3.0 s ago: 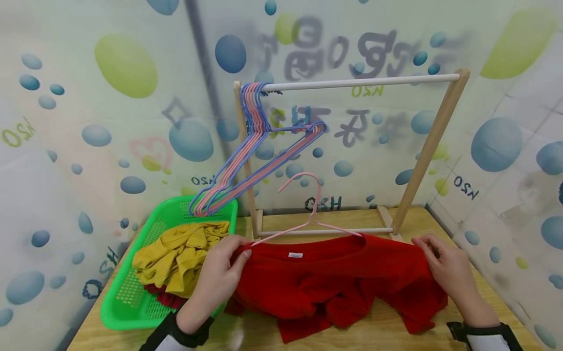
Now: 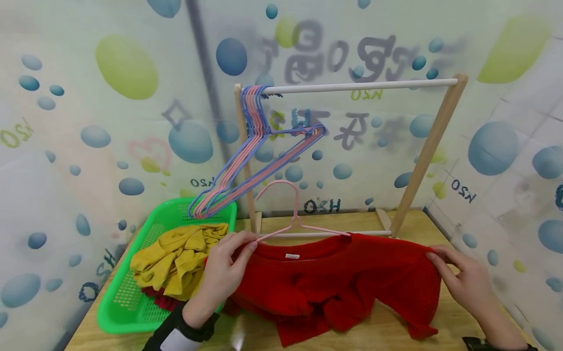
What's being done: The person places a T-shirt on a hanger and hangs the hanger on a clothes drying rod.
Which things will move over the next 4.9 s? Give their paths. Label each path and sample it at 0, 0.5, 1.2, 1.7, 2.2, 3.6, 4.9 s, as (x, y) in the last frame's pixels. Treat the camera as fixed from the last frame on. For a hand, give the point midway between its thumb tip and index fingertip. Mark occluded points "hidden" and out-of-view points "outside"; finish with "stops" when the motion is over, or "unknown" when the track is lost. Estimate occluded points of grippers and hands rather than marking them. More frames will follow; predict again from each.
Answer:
red T-shirt: (333, 281) (336, 283) (327, 292) (337, 286) (340, 282) (385, 241) (398, 206)
pink wire hanger: (296, 225) (301, 228) (319, 237) (351, 222) (367, 214) (450, 157) (466, 98)
left hand: (267, 243) (270, 245) (283, 248) (251, 250) (251, 251) (281, 268) (281, 269)
right hand: (434, 255) (439, 252) (393, 257) (420, 249) (432, 252) (470, 233) (498, 171)

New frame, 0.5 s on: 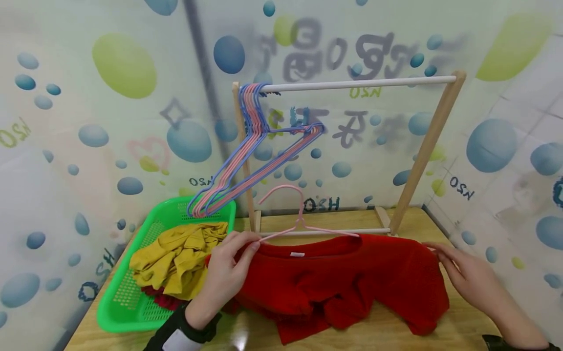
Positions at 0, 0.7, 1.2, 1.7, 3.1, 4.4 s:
red T-shirt: (334, 281) (325, 290) (336, 284) (338, 279) (384, 238) (396, 204)
pink wire hanger: (300, 226) (318, 235) (350, 220) (366, 212) (449, 155) (464, 95)
left hand: (269, 243) (282, 247) (250, 248) (250, 249) (281, 266) (280, 267)
right hand: (437, 250) (391, 255) (418, 246) (431, 249) (468, 230) (496, 169)

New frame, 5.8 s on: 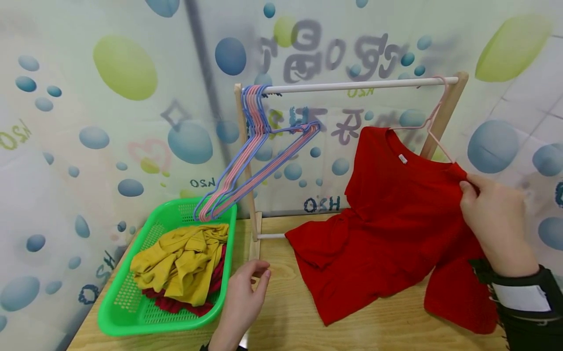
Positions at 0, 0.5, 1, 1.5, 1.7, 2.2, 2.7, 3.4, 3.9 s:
red T-shirt: (396, 224) (417, 227) stops
blue wire hanger: hidden hidden hidden hidden hidden (268, 151) (274, 152) (286, 148) (293, 148)
left hand: (277, 269) (267, 268) (258, 267) stops
right hand: (472, 182) (439, 162) (307, 183) (254, 185) (246, 179) (246, 175) (257, 176) (272, 155) (282, 164)

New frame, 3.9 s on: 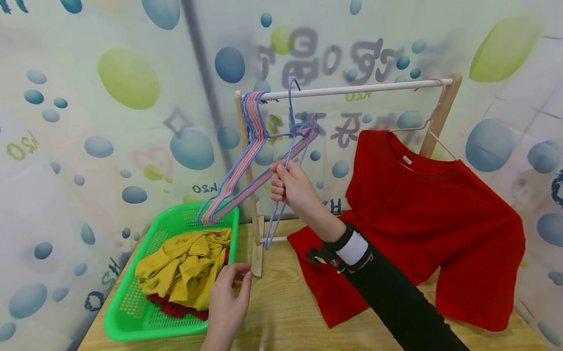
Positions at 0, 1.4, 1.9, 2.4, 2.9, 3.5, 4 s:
blue wire hanger: (292, 151) (333, 230) (340, 238) (348, 251) (362, 247) (365, 251) (368, 254)
left hand: (258, 270) (242, 273) (188, 252) (166, 216) (193, 242) (195, 251) (197, 250)
right hand: (282, 167) (343, 250) (360, 261) (374, 263) (391, 262) (391, 267) (396, 271)

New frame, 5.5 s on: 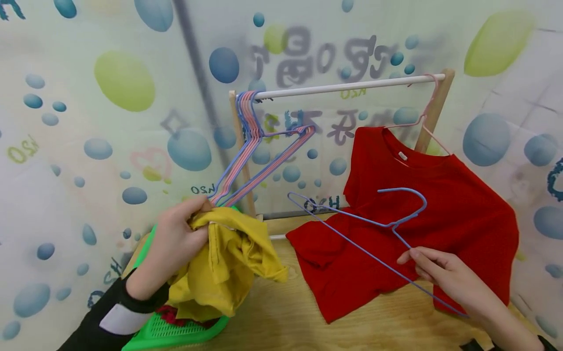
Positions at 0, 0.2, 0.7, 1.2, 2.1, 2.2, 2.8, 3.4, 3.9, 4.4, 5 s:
blue wire hanger: (387, 240) (396, 236) (406, 232) (410, 233) (403, 237) (403, 237) (401, 238) (405, 238) (406, 239) (405, 239) (407, 246)
yellow T-shirt: (224, 261) (239, 250) (270, 222) (305, 247) (309, 279) (309, 280) (309, 285) (301, 281) (295, 279) (279, 255) (286, 272)
left hand: (214, 221) (226, 201) (235, 165) (284, 198) (304, 261) (302, 267) (282, 296) (273, 261) (275, 246) (255, 184) (285, 210)
right hand: (411, 259) (419, 257) (426, 253) (430, 254) (424, 256) (422, 257) (421, 259) (424, 259) (426, 259) (425, 260) (429, 269)

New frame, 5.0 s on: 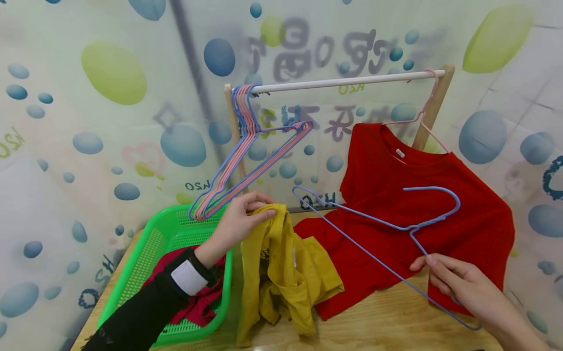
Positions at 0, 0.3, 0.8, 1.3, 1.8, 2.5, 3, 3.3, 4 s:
blue wire hanger: (404, 244) (405, 248) (400, 257) (394, 256) (395, 254) (397, 253) (392, 252) (386, 250) (378, 247)
left hand: (282, 208) (280, 209) (273, 204) (270, 202) (269, 204) (272, 206) (277, 209) (281, 214) (289, 223)
right hand: (426, 267) (426, 269) (426, 279) (419, 279) (420, 275) (420, 274) (416, 271) (411, 270) (406, 265)

